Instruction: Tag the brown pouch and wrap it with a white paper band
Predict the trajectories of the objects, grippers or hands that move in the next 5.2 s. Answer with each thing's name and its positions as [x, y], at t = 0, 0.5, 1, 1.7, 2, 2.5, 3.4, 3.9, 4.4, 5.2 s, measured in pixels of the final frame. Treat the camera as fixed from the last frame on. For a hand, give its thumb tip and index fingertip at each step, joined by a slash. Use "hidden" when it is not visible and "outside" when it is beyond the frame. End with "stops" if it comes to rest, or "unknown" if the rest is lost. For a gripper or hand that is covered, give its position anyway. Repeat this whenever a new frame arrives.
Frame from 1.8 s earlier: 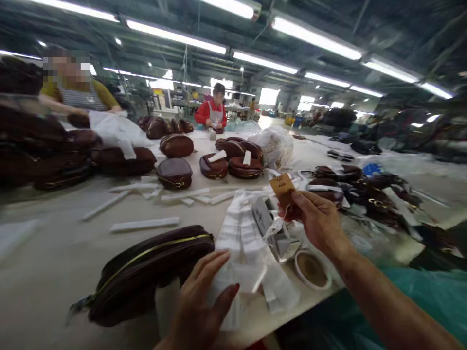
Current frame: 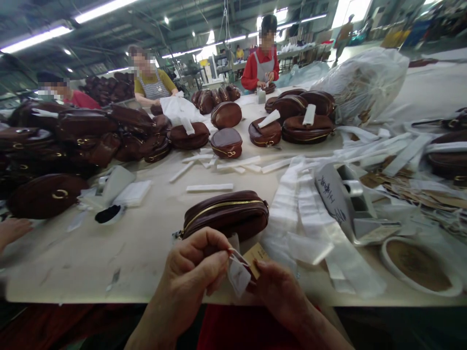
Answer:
brown and white hang tags on string: [248, 266] [240, 269] [214, 266] [180, 262] [190, 257] [186, 257] [198, 252] [191, 252] [171, 267] [171, 267]
left hand: [233, 256]/[229, 257] [224, 264]/[224, 266] [206, 286]/[215, 291] [178, 239]/[183, 223] [177, 241]/[184, 220] [174, 243]/[179, 223] [173, 242]/[174, 228] [170, 242]/[173, 235] [150, 254]/[155, 247] [152, 252]/[159, 243]
right hand: [259, 263]/[247, 260] [243, 272]/[235, 277] [200, 298]/[198, 263] [167, 239]/[173, 239] [171, 232]/[182, 238] [166, 230]/[178, 236] [181, 231]/[187, 236] [177, 235]/[178, 237] [170, 241]/[174, 247] [168, 244]/[173, 248]

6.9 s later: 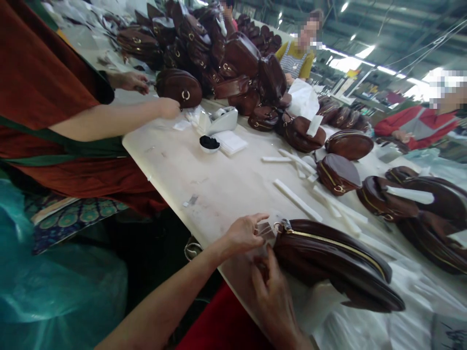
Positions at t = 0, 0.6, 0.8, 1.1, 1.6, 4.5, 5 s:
brown and white hang tags on string: [263, 243] [265, 249] [262, 260] [261, 272] [263, 255] [251, 253] [251, 253]
left hand: [261, 243]/[269, 221] [266, 247]/[258, 243] [262, 247]/[255, 236] [260, 250]/[249, 245] [255, 289]/[254, 276] [216, 261]/[209, 237] unknown
right hand: [256, 263]/[262, 244] [260, 252]/[255, 244] [259, 263]/[254, 260] [263, 278]/[256, 274] [260, 259]/[254, 263] [286, 290]/[274, 281] [317, 320]/[303, 309]

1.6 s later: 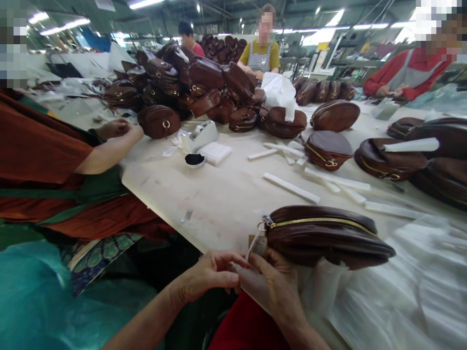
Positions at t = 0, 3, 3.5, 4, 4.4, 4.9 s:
brown leather zip pouch: [327, 236] [327, 236] [327, 236] [323, 230] [315, 232] [311, 242]
brown and white hang tags on string: [255, 249] [243, 248] stops
left hand: [241, 280]/[248, 271] [199, 263]/[196, 244] unknown
right hand: [250, 253]/[248, 258] [278, 277]/[266, 271] [308, 298]/[293, 290] [357, 244]/[350, 221] [345, 239]/[342, 229] [362, 238]/[357, 243]

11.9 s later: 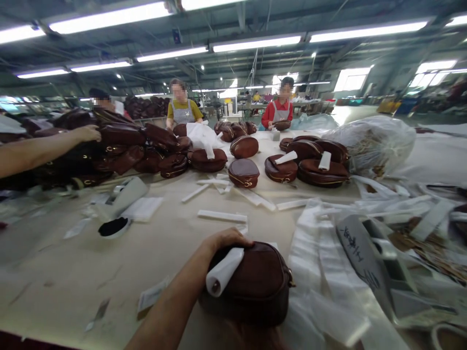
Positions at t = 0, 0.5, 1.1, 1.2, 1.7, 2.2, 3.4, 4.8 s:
brown leather zip pouch: [248, 282] [246, 282] [253, 287] [254, 288] [249, 286] [242, 282] [243, 268] [244, 271]
wide white paper band: [225, 271] [236, 284] [238, 295] [238, 297] [237, 292] [234, 286] [232, 292] [231, 291]
piece of clear tape: hidden hidden [246, 228] [243, 230] [248, 222] [241, 220] stops
left hand: [254, 244]/[239, 248] [255, 247]/[244, 253] [254, 247]/[244, 252] [254, 247]/[244, 252] [254, 246]/[243, 253] [251, 248]/[243, 251] [246, 246]/[246, 238] [246, 245]/[248, 240]

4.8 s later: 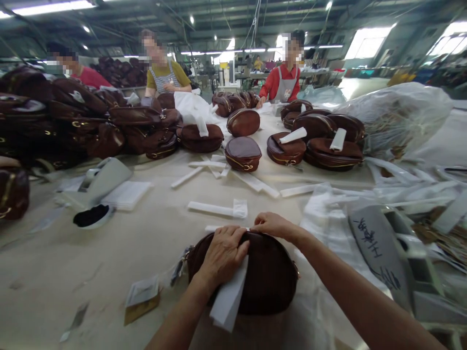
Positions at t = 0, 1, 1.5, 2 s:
piece of clear tape: [240, 208] [239, 209] [244, 230] [241, 245]
left hand: [247, 242]/[249, 235] [247, 243]/[247, 237] [236, 239]/[241, 241] [228, 246]/[241, 239]
right hand: [251, 231]/[254, 233] [242, 215]/[248, 221] [243, 236]/[238, 240] [244, 252]/[239, 258]

